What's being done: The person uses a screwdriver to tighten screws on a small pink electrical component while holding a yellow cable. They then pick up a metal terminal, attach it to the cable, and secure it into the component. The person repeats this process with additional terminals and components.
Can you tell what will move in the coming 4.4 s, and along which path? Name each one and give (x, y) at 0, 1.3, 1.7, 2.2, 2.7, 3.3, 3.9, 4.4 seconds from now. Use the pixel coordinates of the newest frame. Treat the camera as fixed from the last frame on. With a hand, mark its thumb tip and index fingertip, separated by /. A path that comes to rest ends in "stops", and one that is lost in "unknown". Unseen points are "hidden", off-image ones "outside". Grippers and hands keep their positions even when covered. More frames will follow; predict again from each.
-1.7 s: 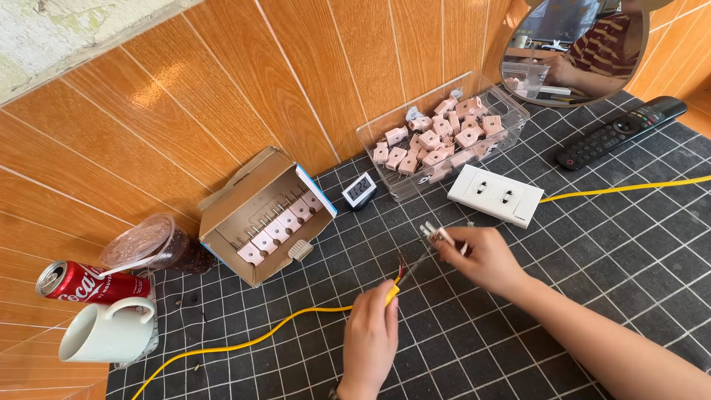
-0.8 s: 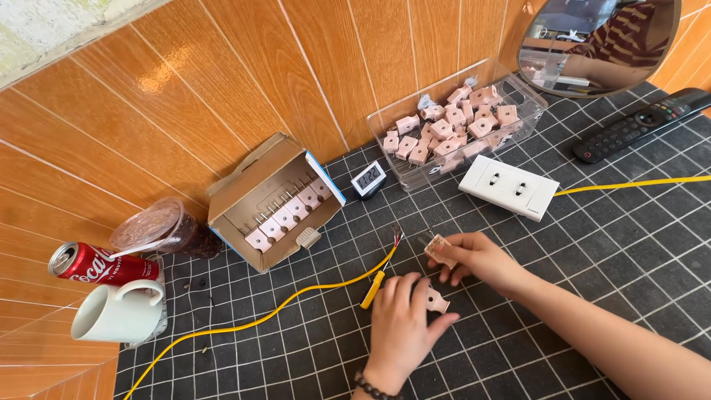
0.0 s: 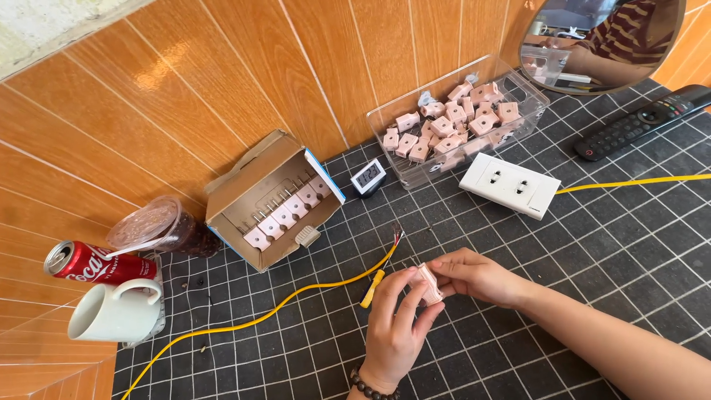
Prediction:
yellow-handled screwdriver: (379, 276) (379, 276) (379, 276) (379, 276) (379, 275) (380, 275) (399, 283) (398, 283)
pink two-pin plug: (429, 282) (445, 226) (435, 242) (420, 274) (415, 282) (428, 239) (437, 225) (435, 231)
left hand: (439, 300)/(426, 283) (417, 293)/(413, 287) (422, 293)/(419, 288) (420, 290)/(420, 281) (424, 292)/(405, 264) (378, 291)/(374, 271) (403, 298)/(393, 279) (400, 293)/(390, 282)
right hand: (433, 266)/(412, 282) (442, 232)/(434, 231) (432, 258)/(427, 246) (422, 299)/(407, 283) (419, 307)/(401, 285) (432, 256)/(420, 247) (440, 241)/(429, 233) (437, 251)/(432, 231)

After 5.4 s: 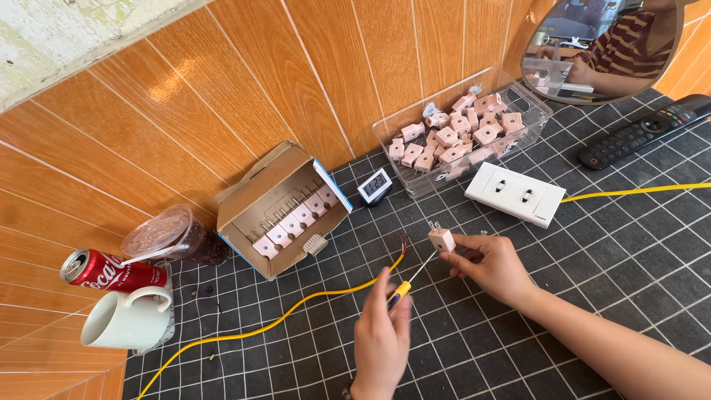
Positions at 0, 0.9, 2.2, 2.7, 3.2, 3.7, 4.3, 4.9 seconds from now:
yellow-handled screwdriver: (405, 287) (403, 285) (400, 283) (416, 293) (419, 298) (416, 281) (407, 294) (407, 294)
pink two-pin plug: (441, 239) (442, 239) (442, 241) (453, 225) (448, 234) (446, 251) (424, 292) hidden
left hand: (402, 298)/(395, 277) (394, 295)/(400, 284) (397, 296)/(393, 274) (404, 299)/(433, 301) (408, 297)/(439, 306) (400, 298)/(412, 281) (428, 302)/(415, 273) (267, 236)/(277, 237)
right hand: (444, 258)/(439, 242) (444, 259)/(440, 241) (443, 258)/(439, 245) (453, 242)/(448, 234) (450, 255)/(448, 239) (450, 265)/(455, 259) (432, 306)/(420, 287) (436, 297)/(431, 293)

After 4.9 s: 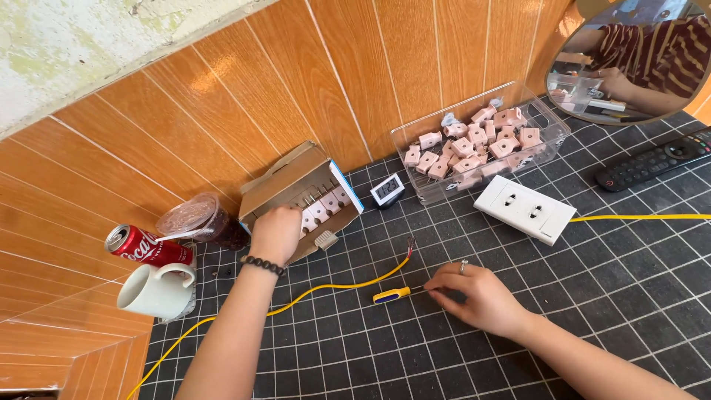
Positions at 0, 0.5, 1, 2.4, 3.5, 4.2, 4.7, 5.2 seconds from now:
yellow-handled screwdriver: (404, 292) (404, 292) (404, 292) (404, 292) (404, 292) (397, 284) (392, 278) (405, 288)
pink two-pin plug: (412, 157) (412, 157) (412, 157) (412, 157) hidden (446, 276) (452, 250) (451, 253)
left hand: (283, 225)/(292, 227) (280, 221)/(289, 222) (280, 220)/(286, 222) (413, 172)/(401, 173) (422, 140)/(421, 133) (417, 305)/(425, 269) (384, 288)/(388, 262) (402, 293)/(400, 280)
right hand: (430, 295)/(426, 290) (430, 299)/(423, 294) (430, 302)/(423, 296) (430, 303)/(426, 299) (434, 288)/(429, 285) (447, 258)/(432, 271) (462, 239)/(437, 232) (461, 242)/(437, 230)

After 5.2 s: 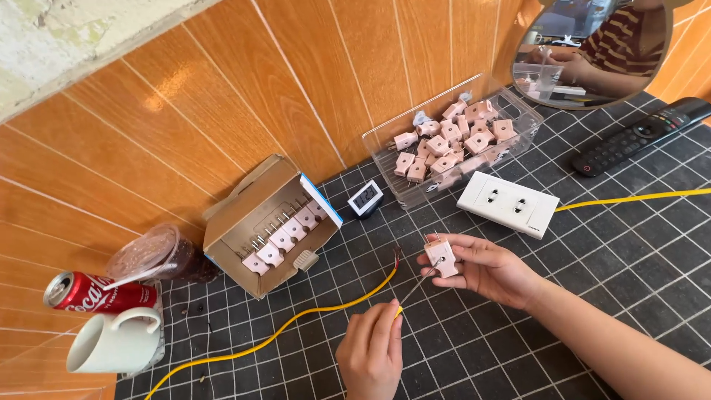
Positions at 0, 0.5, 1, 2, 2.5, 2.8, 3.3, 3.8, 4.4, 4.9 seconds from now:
left hand: (398, 316)/(394, 301) (396, 319)/(399, 300) (387, 316)/(389, 297) (367, 304)/(386, 298) (365, 305)/(392, 306) (370, 306)/(386, 298) (368, 306)/(392, 304) (394, 312)/(390, 290) (365, 304)/(388, 299) (394, 309)/(389, 291)
right hand: (453, 249)/(426, 238) (446, 263)/(425, 253) (443, 276)/(428, 246) (441, 279)/(426, 245) (442, 276)/(427, 244) (444, 275)/(428, 243) (443, 275)/(426, 244) stops

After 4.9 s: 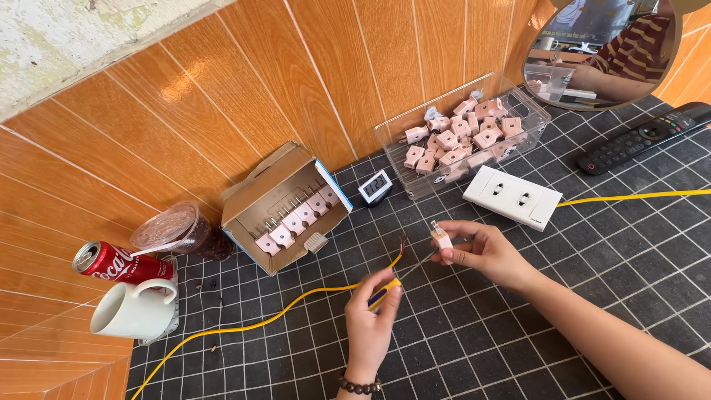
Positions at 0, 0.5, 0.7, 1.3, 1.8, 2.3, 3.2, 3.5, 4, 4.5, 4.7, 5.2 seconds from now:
pink two-pin plug: (442, 239) (442, 241) (438, 244) (455, 239) (444, 246) (438, 252) (450, 257) (469, 236) (485, 235) stops
pink plug cover half: hidden hidden hidden hidden hidden (452, 244) (460, 244) (486, 226) (498, 218) (493, 214) (490, 213) hidden
white power strip: (512, 198) (512, 198) (512, 198) (512, 198) (512, 198) (512, 198) (512, 198) (512, 198) (527, 187) stops
left hand: (397, 287)/(394, 272) (391, 289)/(391, 270) (372, 281)/(392, 281) (376, 281)/(387, 277) (386, 285)/(392, 278) stops
right hand: (444, 255)/(434, 228) (444, 256)/(431, 233) (444, 260)/(431, 234) (448, 250)/(457, 232) (441, 263)/(430, 237) (448, 257)/(430, 237) (449, 252)/(439, 247) (467, 226)/(464, 226) (480, 223)/(477, 220) (501, 206)/(477, 203) (493, 222)/(479, 208) (479, 247)/(472, 231)

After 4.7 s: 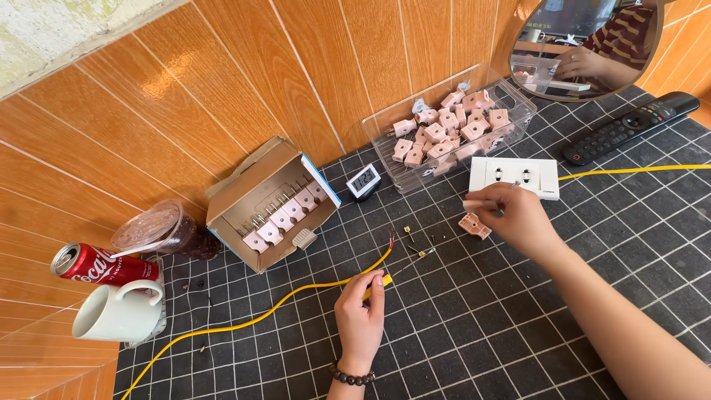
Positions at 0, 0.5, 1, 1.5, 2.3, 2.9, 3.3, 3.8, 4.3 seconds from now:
metal terminal pin: (419, 252) (419, 252) (419, 252) (427, 262) (432, 233) (439, 231) (443, 233) (440, 235) (436, 240)
right hand: (481, 213)/(467, 200) (468, 238)/(461, 223) (455, 238)/(448, 217) (431, 271)/(434, 267) (440, 242)/(430, 235) (444, 239)/(431, 229) (446, 240)/(437, 236) (443, 243)/(441, 238) (439, 251)/(437, 246)

